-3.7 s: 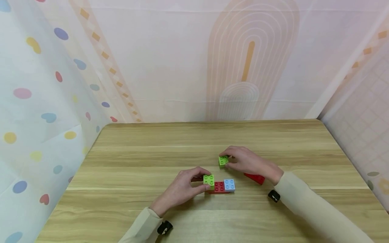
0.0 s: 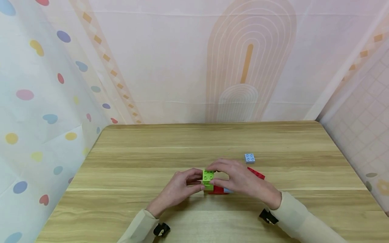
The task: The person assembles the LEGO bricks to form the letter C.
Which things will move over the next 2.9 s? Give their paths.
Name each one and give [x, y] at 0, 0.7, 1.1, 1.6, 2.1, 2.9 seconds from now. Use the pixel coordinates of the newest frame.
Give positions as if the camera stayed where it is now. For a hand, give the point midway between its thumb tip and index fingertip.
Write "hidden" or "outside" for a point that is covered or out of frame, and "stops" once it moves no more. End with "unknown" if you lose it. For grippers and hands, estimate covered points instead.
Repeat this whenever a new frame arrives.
right hand: [199, 177] [198, 178] [199, 179] [199, 180] [200, 178] [225, 170]

